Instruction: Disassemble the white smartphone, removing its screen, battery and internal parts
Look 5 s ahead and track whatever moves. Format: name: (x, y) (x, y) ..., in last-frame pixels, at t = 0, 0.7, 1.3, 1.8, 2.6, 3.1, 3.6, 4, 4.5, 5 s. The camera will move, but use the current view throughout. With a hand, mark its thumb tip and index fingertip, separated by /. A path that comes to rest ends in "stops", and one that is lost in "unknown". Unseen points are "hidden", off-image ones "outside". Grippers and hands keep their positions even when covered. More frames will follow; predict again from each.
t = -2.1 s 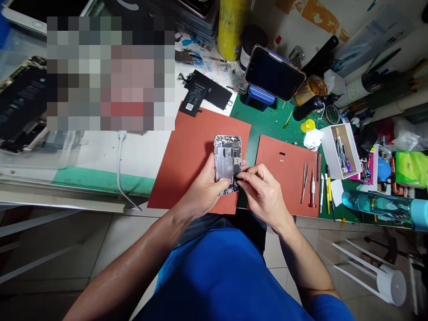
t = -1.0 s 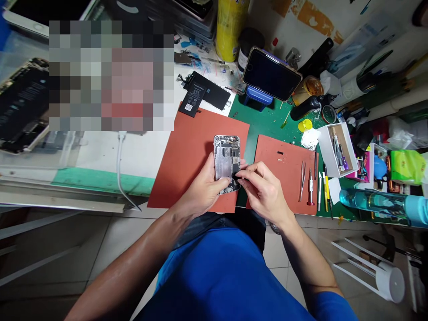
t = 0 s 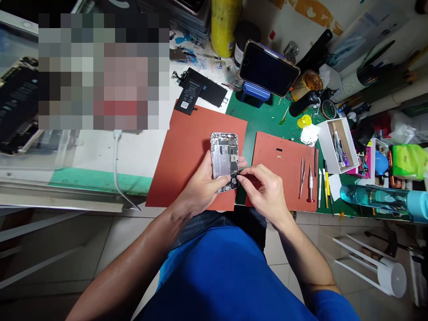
black spudger stick: (316, 160) (316, 160) (316, 160) (316, 160) (296, 190) (262, 185) (264, 179) (264, 175) (264, 182) (264, 179)
left hand: (237, 176)/(232, 150) (237, 174)/(229, 149) (235, 170)/(221, 144) unknown
right hand: (241, 177)/(239, 178) (246, 174)/(238, 175) (237, 188)/(230, 177) (323, 184)/(317, 185) (291, 184)/(283, 184) (248, 182)/(248, 178) (252, 176)/(251, 175) (256, 173)/(254, 173) (251, 179)/(249, 176) (252, 176)/(250, 174)

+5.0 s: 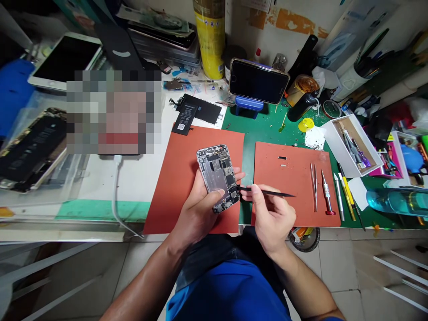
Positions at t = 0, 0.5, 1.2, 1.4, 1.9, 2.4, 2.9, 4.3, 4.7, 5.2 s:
black spudger stick: (267, 193) (262, 182) (268, 177) (259, 190) (267, 189) (318, 164) (314, 170) (328, 178) (329, 178) (330, 183)
small black speaker module: (233, 193) (234, 196) (235, 197) (234, 195) (245, 190) (302, 171) stops
left hand: (229, 187)/(223, 164) (232, 187)/(223, 160) (234, 187)/(222, 158) (234, 187)/(222, 158) (237, 188)/(220, 155) (239, 191)/(222, 154) (238, 192)/(222, 156) (221, 181)/(215, 157) (210, 172)/(216, 159) (218, 164)/(216, 151)
right hand: (253, 191)/(251, 188) (258, 179)/(255, 181) (260, 175)/(250, 180) (241, 192)/(241, 192) (246, 194)/(250, 198) (306, 169)/(306, 175) (301, 174)/(303, 177) (330, 178)/(328, 181) (334, 181)/(331, 183) (328, 188)/(324, 191)

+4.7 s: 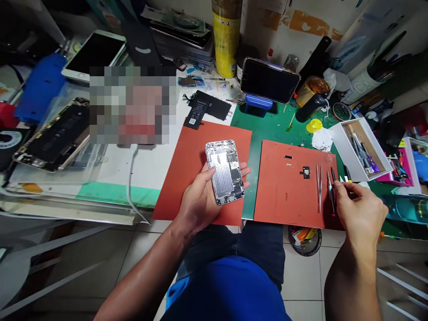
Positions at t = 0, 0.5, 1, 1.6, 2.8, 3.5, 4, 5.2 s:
silver screwdriver with red cap: (331, 193) (331, 193) (332, 187) (308, 205) (225, 202) (224, 207) (223, 206) (219, 198)
left hand: (218, 165)/(223, 153) (225, 158)/(224, 145) (219, 178)/(201, 150) (226, 199)/(218, 166) (215, 202)/(219, 189) (215, 202)/(219, 189) (214, 202)/(219, 189) (208, 202)/(219, 190)
right hand: (339, 183)/(336, 185) (333, 189)/(329, 193) (335, 193)/(329, 197) (304, 204)/(311, 200) (243, 208)/(232, 190) (241, 211)/(231, 197) (240, 209)/(224, 195) (226, 207)/(223, 206)

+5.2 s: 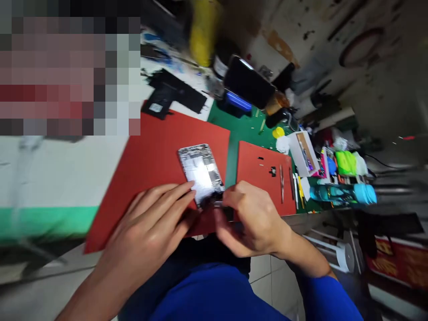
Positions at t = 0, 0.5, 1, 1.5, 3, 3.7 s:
silver screwdriver with red cap: (219, 204) (223, 204) (226, 204) (252, 194) (275, 208) (276, 206)
left hand: (186, 211)/(201, 195) (189, 213)/(200, 203) (191, 207)/(201, 195) (198, 207)/(202, 194) (264, 169)/(259, 169) (257, 169)/(263, 166)
right hand: (220, 213)/(219, 212) (223, 213)/(220, 210) (225, 213)/(220, 209) (249, 194)/(261, 187) (274, 205)/(286, 202) (275, 205)/(288, 201)

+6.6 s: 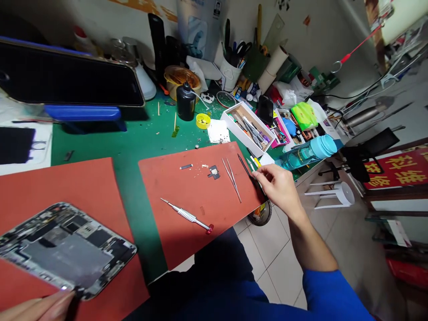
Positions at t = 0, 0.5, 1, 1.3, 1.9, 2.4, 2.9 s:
metal tweezers: (232, 178) (230, 177) (239, 192) (220, 213) (121, 290) (117, 291) (103, 303)
right hand: (255, 171)/(256, 177) (229, 193)/(238, 194) (250, 193)/(259, 181) (212, 216)/(217, 207) (144, 278)/(103, 293) (141, 279)/(97, 296) (132, 285)/(82, 306)

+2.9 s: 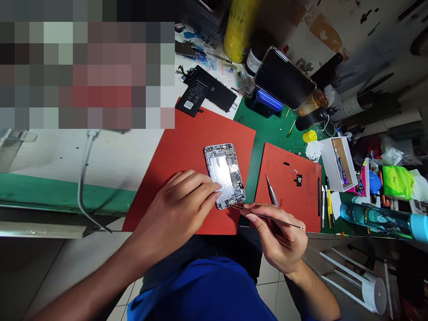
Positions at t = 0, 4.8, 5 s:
silver screwdriver with red cap: (272, 193) (287, 204) (299, 211)
metal tweezers: (266, 217) (315, 195) (315, 195)
left hand: (214, 192)/(220, 194) (212, 206)/(224, 195) (215, 208)/(223, 189)
right hand: (251, 216)/(248, 209) (294, 221)/(298, 222) (303, 215)/(310, 215)

